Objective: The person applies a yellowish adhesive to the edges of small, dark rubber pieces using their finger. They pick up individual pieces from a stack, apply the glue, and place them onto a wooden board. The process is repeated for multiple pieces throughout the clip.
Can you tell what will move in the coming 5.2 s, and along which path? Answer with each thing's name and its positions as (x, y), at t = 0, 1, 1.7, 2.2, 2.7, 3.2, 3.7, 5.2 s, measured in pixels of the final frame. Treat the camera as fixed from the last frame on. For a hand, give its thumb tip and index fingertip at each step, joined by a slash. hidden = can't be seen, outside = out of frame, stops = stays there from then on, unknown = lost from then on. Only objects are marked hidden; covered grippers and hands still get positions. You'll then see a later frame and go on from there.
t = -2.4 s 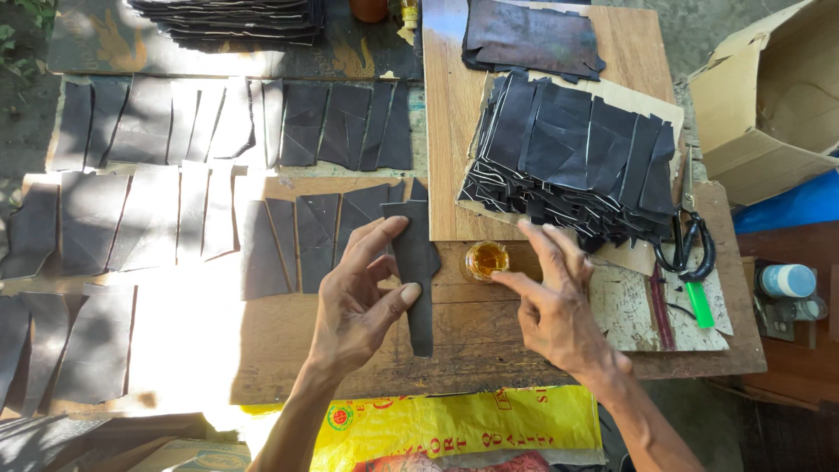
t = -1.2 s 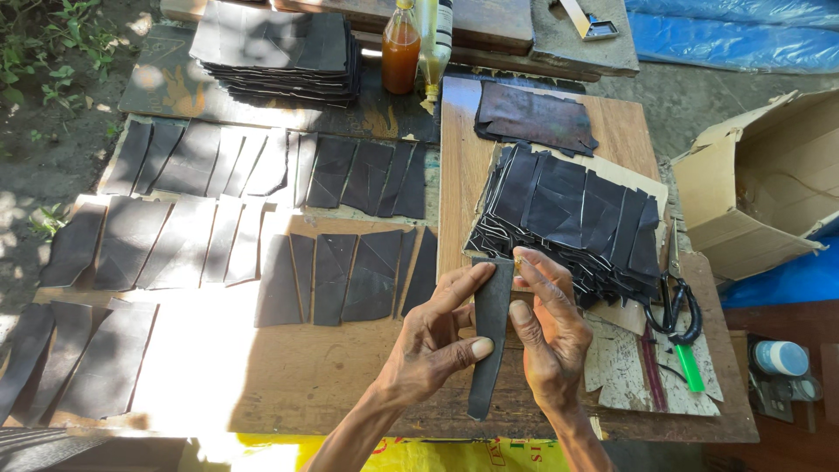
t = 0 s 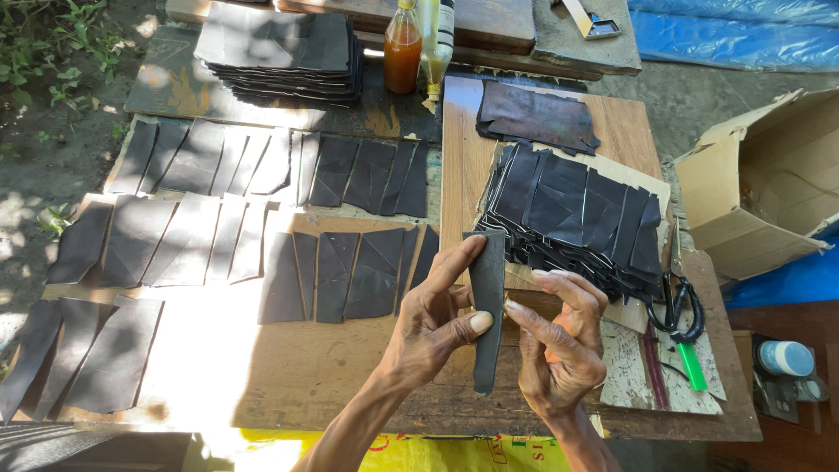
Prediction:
tapered dark rubber strip: (488, 309) (475, 262) (463, 251) (458, 248) (481, 288) (434, 308) (431, 300) (497, 295)
left hand: (492, 323)/(479, 239) (485, 311)/(471, 228) (478, 308)/(459, 214) (476, 302)/(453, 208) (466, 342)/(484, 250) (437, 314)/(422, 268) (434, 308)/(402, 242) (497, 322)/(499, 252)
right hand: (514, 320)/(509, 315) (514, 326)/(514, 284) (505, 330)/(497, 298) (519, 346)/(505, 325) (506, 296)/(505, 236) (523, 338)/(497, 315) (514, 331)/(489, 313) (511, 275)/(545, 222)

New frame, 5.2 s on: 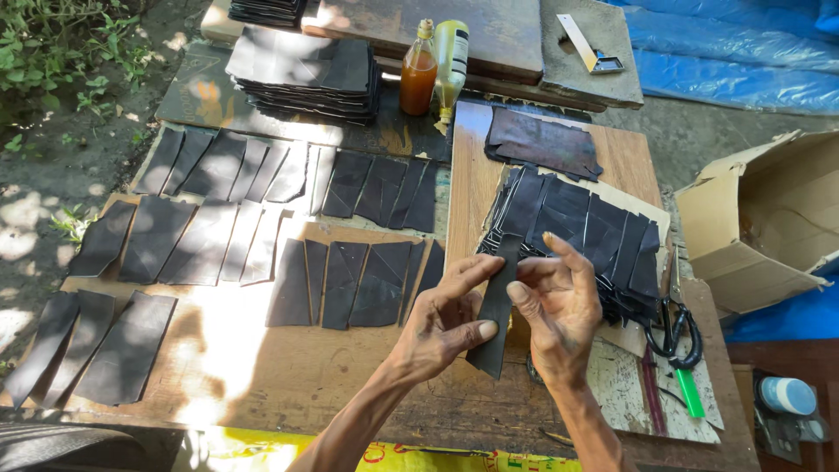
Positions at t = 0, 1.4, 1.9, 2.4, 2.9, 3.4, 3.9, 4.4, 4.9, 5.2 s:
tapered dark rubber strip: (497, 307) (459, 294) (432, 284) (425, 276) (402, 264) (315, 271) (153, 334) (84, 356) (29, 365) (2, 380)
left hand: (496, 333)/(499, 265) (458, 321)/(457, 242) (436, 313)/(429, 233) (431, 306)/(416, 225) (410, 291)/(388, 216) (331, 306)/(292, 229) (186, 358)/(106, 304) (108, 382)/(35, 328) (55, 386)/outside (21, 399)/outside
right hand: (511, 288)/(545, 238) (491, 291)/(486, 270) (457, 298)/(458, 258) (455, 307)/(450, 272) (429, 320)/(423, 281) (341, 341)/(344, 299) (214, 389)/(213, 358) (132, 396)/(112, 341) (110, 409)/(87, 372) (83, 443)/(59, 417)

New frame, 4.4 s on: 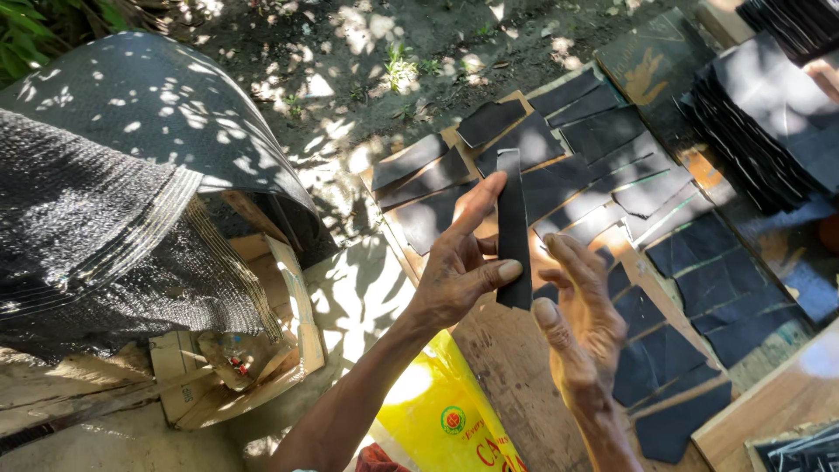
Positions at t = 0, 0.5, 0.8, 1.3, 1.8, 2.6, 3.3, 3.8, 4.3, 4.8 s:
tapered dark rubber strip: (513, 229) (480, 200) (455, 190) (448, 239) (439, 245) (442, 245) (453, 227) (461, 255) (464, 249) hidden
left hand: (517, 269)/(498, 176) (488, 234)/(463, 151) (461, 219)/(431, 144) (428, 269)/(452, 192) (413, 277)/(442, 199) (421, 277)/(437, 194) (435, 204)/(412, 188) (429, 275)/(403, 264) (430, 263)/(404, 252) (468, 235)/(451, 223)
right hand: (541, 306)/(556, 248) (500, 286)/(504, 242) (473, 292)/(477, 260) (467, 241)/(463, 188) (488, 207)/(474, 145) (487, 210)/(468, 173) (482, 265)/(514, 212) (493, 234)/(531, 180) (492, 236)/(523, 182) (478, 263)/(516, 213)

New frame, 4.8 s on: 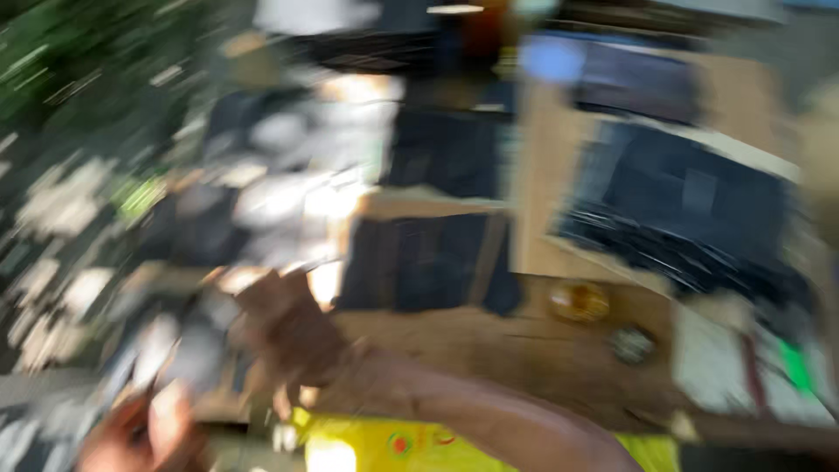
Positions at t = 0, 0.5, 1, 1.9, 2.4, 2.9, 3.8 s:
long dark rubber strip: hidden (784, 251) (784, 251) (784, 237) (707, 219) (584, 290) (616, 302)
left hand: (257, 303)/(239, 305) (686, 230)/(699, 202) outside outside (836, 240)/outside (673, 304)/(672, 220) (700, 331)/(694, 244)
right hand: (244, 341)/(220, 282) outside outside outside outside (669, 346)/(640, 316) (734, 342)/(730, 327)

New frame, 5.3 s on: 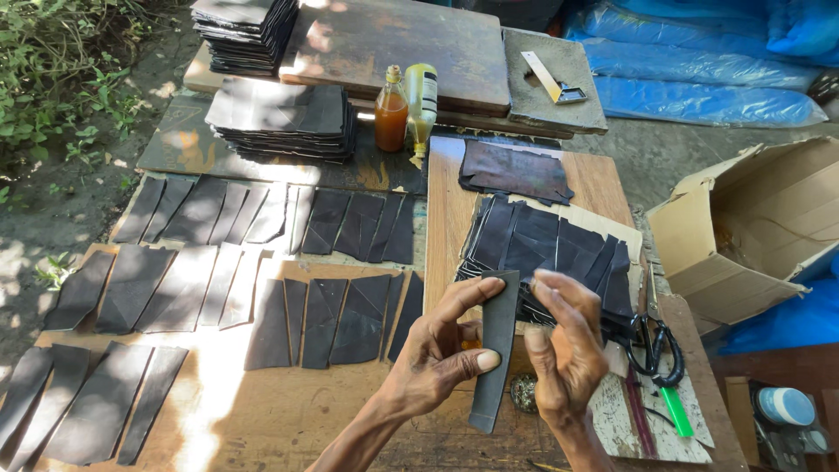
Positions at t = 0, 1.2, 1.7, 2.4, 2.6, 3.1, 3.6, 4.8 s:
long dark rubber strip: (496, 349) (497, 332) (498, 343) (481, 321) (454, 312) (449, 314) (463, 308) (486, 307)
left hand: (497, 362)/(500, 284) (498, 346)/(495, 269) (497, 353)/(499, 277) (486, 335)/(473, 260) (459, 324)/(446, 272) (454, 331)/(442, 272) (468, 336)/(457, 264) (487, 350)/(477, 256)
right hand: (534, 333)/(532, 297) (528, 341)/(528, 304) (532, 321)/(528, 263) (522, 363)/(513, 333) (503, 368)/(495, 347) (507, 367)/(480, 357) (517, 381)/(495, 381) (509, 343)/(509, 311)

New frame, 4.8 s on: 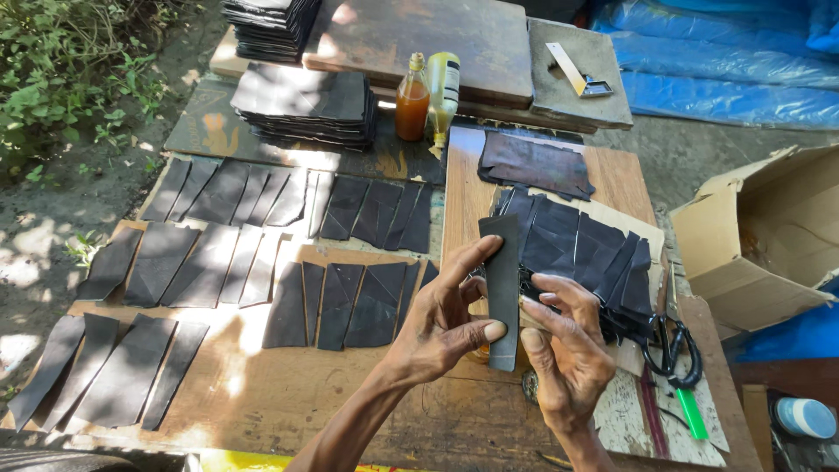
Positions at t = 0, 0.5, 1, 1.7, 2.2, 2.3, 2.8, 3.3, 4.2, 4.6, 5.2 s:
long dark rubber strip: (503, 291) (493, 271) (488, 270) (493, 279) (507, 311) (511, 312) (509, 325) (479, 262) (447, 281) (451, 271) (464, 273)
left hand: (504, 334)/(495, 240) (500, 327)/(480, 223) (497, 325)/(476, 222) (490, 330)/(482, 229) (491, 359)/(511, 259) (490, 362)/(512, 261) (494, 373)/(514, 271) (491, 311)/(473, 218) (451, 280)/(419, 230) (439, 271)/(416, 241) (454, 298)/(444, 274)
right hand: (525, 328)/(526, 296) (516, 341)/(520, 310) (509, 348)/(517, 309) (522, 333)/(514, 283) (538, 305)/(540, 252) (542, 303)/(543, 250) (552, 288)/(555, 236) (500, 368)/(501, 314) (513, 364)/(486, 347) (529, 365)/(504, 347) (527, 369)/(510, 375)

